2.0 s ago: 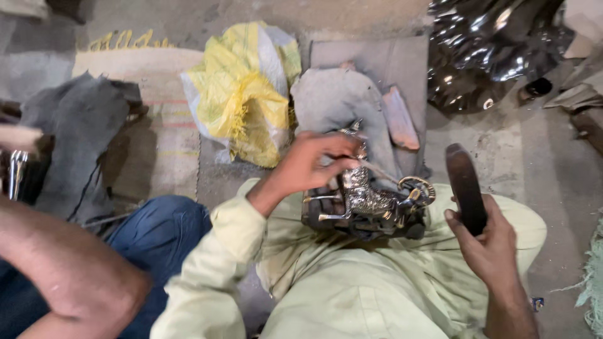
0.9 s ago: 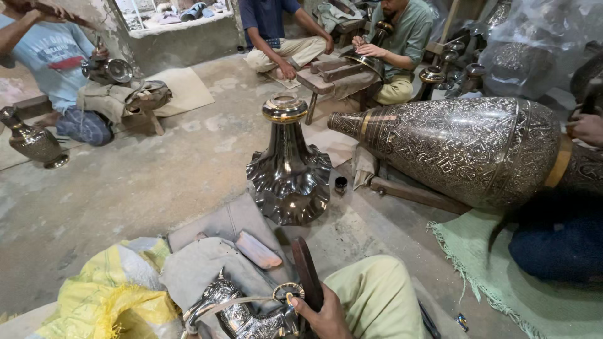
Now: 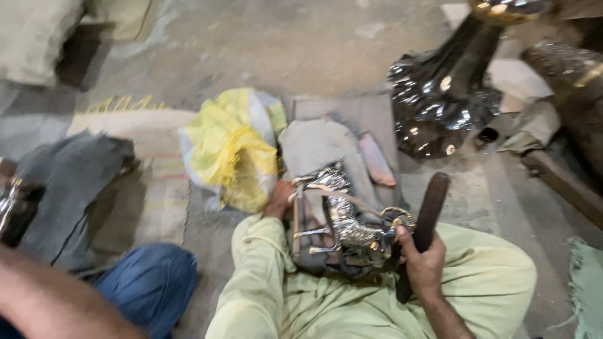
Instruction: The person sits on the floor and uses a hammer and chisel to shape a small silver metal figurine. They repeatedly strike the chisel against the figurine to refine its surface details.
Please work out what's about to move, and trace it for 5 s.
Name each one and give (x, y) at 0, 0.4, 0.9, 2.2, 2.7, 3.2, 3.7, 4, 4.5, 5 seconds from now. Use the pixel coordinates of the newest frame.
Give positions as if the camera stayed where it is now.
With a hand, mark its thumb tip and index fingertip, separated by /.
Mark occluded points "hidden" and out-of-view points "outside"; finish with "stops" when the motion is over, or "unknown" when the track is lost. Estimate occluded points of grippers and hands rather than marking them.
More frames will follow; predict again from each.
dark wooden hammer stick: (422, 235) (429, 235) (427, 230) (448, 189) (452, 186) (444, 195) (442, 194) (431, 191) (433, 156) (434, 162)
small brown-handled chisel: hidden (261, 181) (291, 169) (358, 183) (361, 183) (364, 184) (359, 170) (347, 167) (353, 171) (354, 172)
left hand: (307, 179)/(305, 177) (264, 182)/(264, 172) (294, 178)/(297, 168) (354, 197)/(356, 181) (355, 197)/(360, 181) (356, 196)/(364, 180) (357, 183)/(362, 162) (349, 185)/(344, 166) (351, 186)/(351, 166) (350, 185)/(354, 166)
right hand: (401, 229)/(406, 235) (406, 231)/(413, 236) (404, 225)/(410, 231) (430, 203)/(440, 185) (445, 199)/(449, 178) (446, 201)/(456, 185) (449, 212)/(454, 188) (421, 211)/(424, 196) (431, 164)/(433, 148) (431, 165)/(434, 151)

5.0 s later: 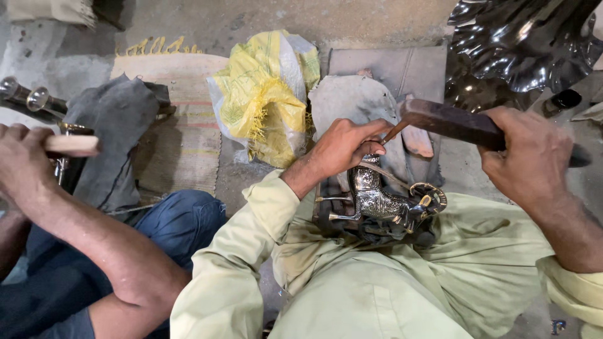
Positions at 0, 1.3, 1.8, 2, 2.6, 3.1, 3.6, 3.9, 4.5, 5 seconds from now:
dark wooden hammer stick: (485, 132) (484, 126) (492, 122) (496, 115) (490, 121) (492, 120) (488, 138) (510, 132) (493, 127) (505, 133)
right hand: (480, 135)/(488, 118) (478, 134)/(488, 120) (479, 133)/(496, 122) (476, 134)/(493, 122) (476, 131)/(488, 123) (477, 135)/(494, 123) (481, 143)/(490, 128) (483, 144)/(498, 129) stops

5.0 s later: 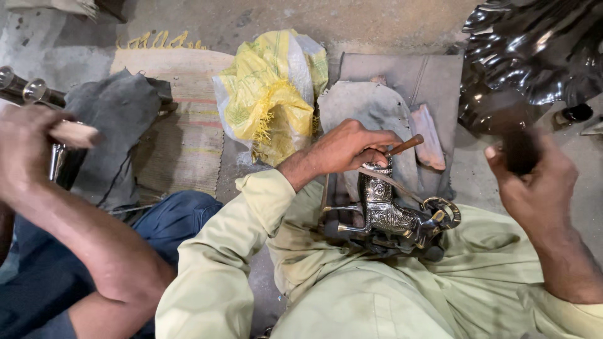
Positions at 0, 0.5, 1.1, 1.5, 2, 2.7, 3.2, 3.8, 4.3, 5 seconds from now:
dark wooden hammer stick: (518, 146) (518, 157) (536, 152) (496, 148) (498, 146) (498, 153) (504, 153) (500, 153) (486, 175) (489, 155)
small brown-handled chisel: (398, 149) (400, 152) (401, 153) (395, 145) (398, 146) (398, 148) (400, 148) (398, 149) (346, 110) (391, 147)
left hand: (382, 162)/(399, 144) (385, 164)/(404, 146) (385, 165)/(405, 148) (384, 162)/(396, 139) (384, 161)/(400, 140) (387, 163)/(405, 141) (386, 167)/(403, 145) (387, 164)/(405, 142) (356, 133)/(355, 111) (386, 163)/(392, 141)
right hand: (491, 156)/(511, 142) (493, 166)/(511, 156) (500, 168)/(514, 161) (499, 158)/(503, 143) (491, 152)/(509, 133) (499, 159)/(508, 145) (508, 163)/(513, 153) (501, 162)/(508, 139) (463, 191)/(472, 181) (469, 169)/(487, 151)

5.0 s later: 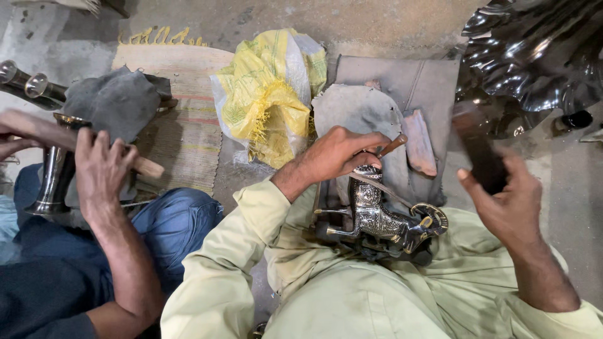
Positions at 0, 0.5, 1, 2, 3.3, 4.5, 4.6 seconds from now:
dark wooden hammer stick: (484, 160) (495, 148) (488, 148) (527, 140) (468, 210) (436, 222) (448, 227)
small brown-handled chisel: (385, 151) (389, 147) (390, 146) (395, 145) (329, 135) (323, 136) (316, 136)
left hand: (380, 166)/(386, 144) (382, 163)/(387, 144) (385, 161)/(392, 140) (387, 163)/(397, 140) (341, 148)/(339, 134) (337, 144)/(329, 129) (330, 143)/(321, 127)
right hand: (463, 174)/(483, 156) (494, 160)/(497, 129) (493, 161)/(500, 135) (498, 155)/(520, 133) (437, 229)/(442, 215) (413, 246)/(422, 238) (423, 244)/(430, 239)

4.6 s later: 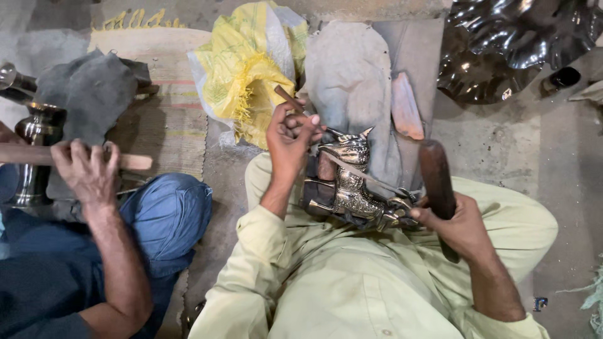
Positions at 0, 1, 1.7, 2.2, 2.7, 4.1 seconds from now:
dark wooden hammer stick: (440, 196) (431, 135) (459, 97) (461, 94) (448, 106) (457, 127)
small brown-handled chisel: (301, 110) (362, 123) (359, 132) (358, 127) (359, 129) (364, 130)
left hand: (317, 117)/(306, 101) (364, 140)/(356, 118) (361, 143)/(350, 129) (361, 141)/(353, 121) (362, 146)/(353, 125) (365, 146)/(361, 123)
right hand: (415, 214)/(423, 209) (427, 158)/(435, 141) (451, 107)/(450, 86) (451, 106)/(456, 83) (444, 123)/(445, 101) (449, 137)/(452, 121)

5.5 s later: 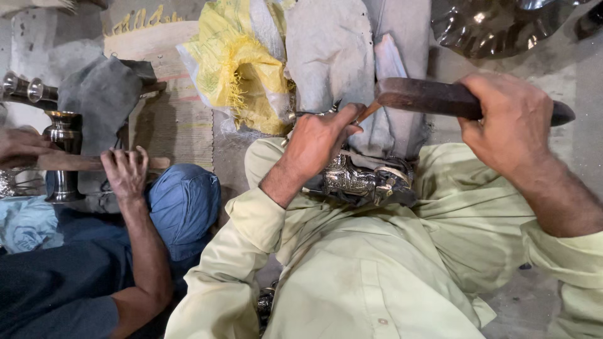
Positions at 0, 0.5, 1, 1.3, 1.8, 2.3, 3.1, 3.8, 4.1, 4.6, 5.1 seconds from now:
dark wooden hammer stick: (468, 102) (476, 99) (481, 97) (485, 83) (493, 71) (470, 104) (485, 76) (526, 49) (466, 88) (479, 44) (467, 61)
small brown-handled chisel: (363, 116) (366, 114) (368, 114) (373, 108) (380, 106) (362, 92) (374, 102) (353, 93) (348, 112) (358, 109) (359, 111)
left hand: (359, 130)/(360, 108) (363, 129)/(363, 109) (367, 126)/(365, 104) (368, 124)/(368, 105) (370, 124)/(375, 99) (363, 114)/(359, 89) (371, 121)/(369, 98) (358, 114)/(348, 93) (355, 124)/(344, 105) (359, 122)/(350, 103) (364, 118)/(354, 103)
right hand: (457, 105)/(470, 88) (465, 106)/(476, 90) (467, 99)/(482, 75) (471, 105)/(483, 81) (467, 108)/(479, 88) (462, 121)/(477, 106) (477, 90)/(486, 67) (473, 79)/(493, 70) (459, 102)/(465, 84) (472, 57)/(466, 45) (476, 66)/(471, 45)

